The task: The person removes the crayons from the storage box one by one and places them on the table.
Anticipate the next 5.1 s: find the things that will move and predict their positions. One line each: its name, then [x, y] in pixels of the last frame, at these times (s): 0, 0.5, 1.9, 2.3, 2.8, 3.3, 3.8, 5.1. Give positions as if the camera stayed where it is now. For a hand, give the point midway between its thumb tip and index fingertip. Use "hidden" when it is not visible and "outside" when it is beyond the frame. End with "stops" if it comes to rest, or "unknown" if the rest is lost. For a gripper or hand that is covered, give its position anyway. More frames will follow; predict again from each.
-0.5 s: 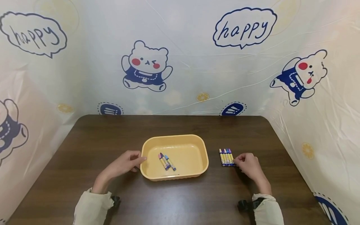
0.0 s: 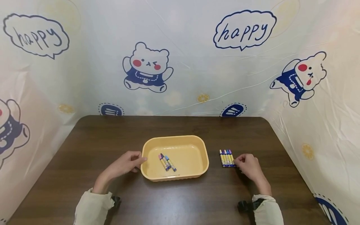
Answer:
light blue crayon: [171, 164] [171, 164] [171, 164] [171, 164] [171, 162] [173, 163] [174, 162] [183, 149]
right hand: [230, 162] [230, 161] [178, 149] [170, 161] [171, 166] [174, 165] [176, 165] [183, 154]

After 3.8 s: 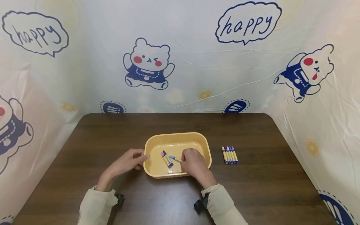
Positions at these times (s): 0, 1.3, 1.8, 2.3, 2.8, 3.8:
light blue crayon: [177, 160] [185, 147] [208, 137] [234, 148] [238, 151] [237, 155]
right hand: [178, 163] [185, 151] [207, 144] [232, 154] [237, 158] [236, 158]

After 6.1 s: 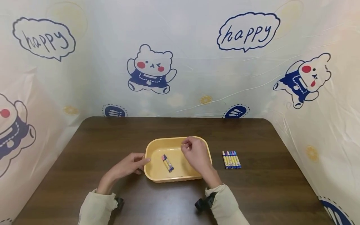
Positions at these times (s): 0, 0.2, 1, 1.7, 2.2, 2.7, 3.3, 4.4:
dark blue crayon: [169, 162] [169, 162] [168, 162] [169, 163] [170, 162] [170, 162] [174, 157] [240, 152]

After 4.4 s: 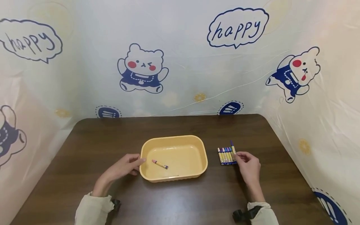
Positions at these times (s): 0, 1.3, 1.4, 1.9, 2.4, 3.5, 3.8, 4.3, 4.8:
right hand: [228, 154] [233, 158] [234, 158] [236, 157] [234, 157] [174, 148] [158, 159] [160, 166] [162, 167]

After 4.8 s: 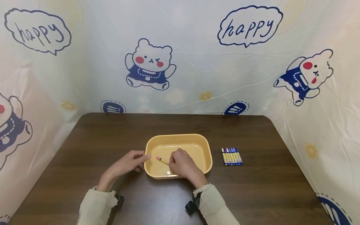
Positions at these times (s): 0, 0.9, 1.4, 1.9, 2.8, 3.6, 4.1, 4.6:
pink crayon: [164, 162] [165, 162] [167, 158] [185, 151] [241, 150] [242, 155] stops
right hand: [166, 164] [165, 164] [166, 161] [184, 155] [238, 155] [240, 159] stops

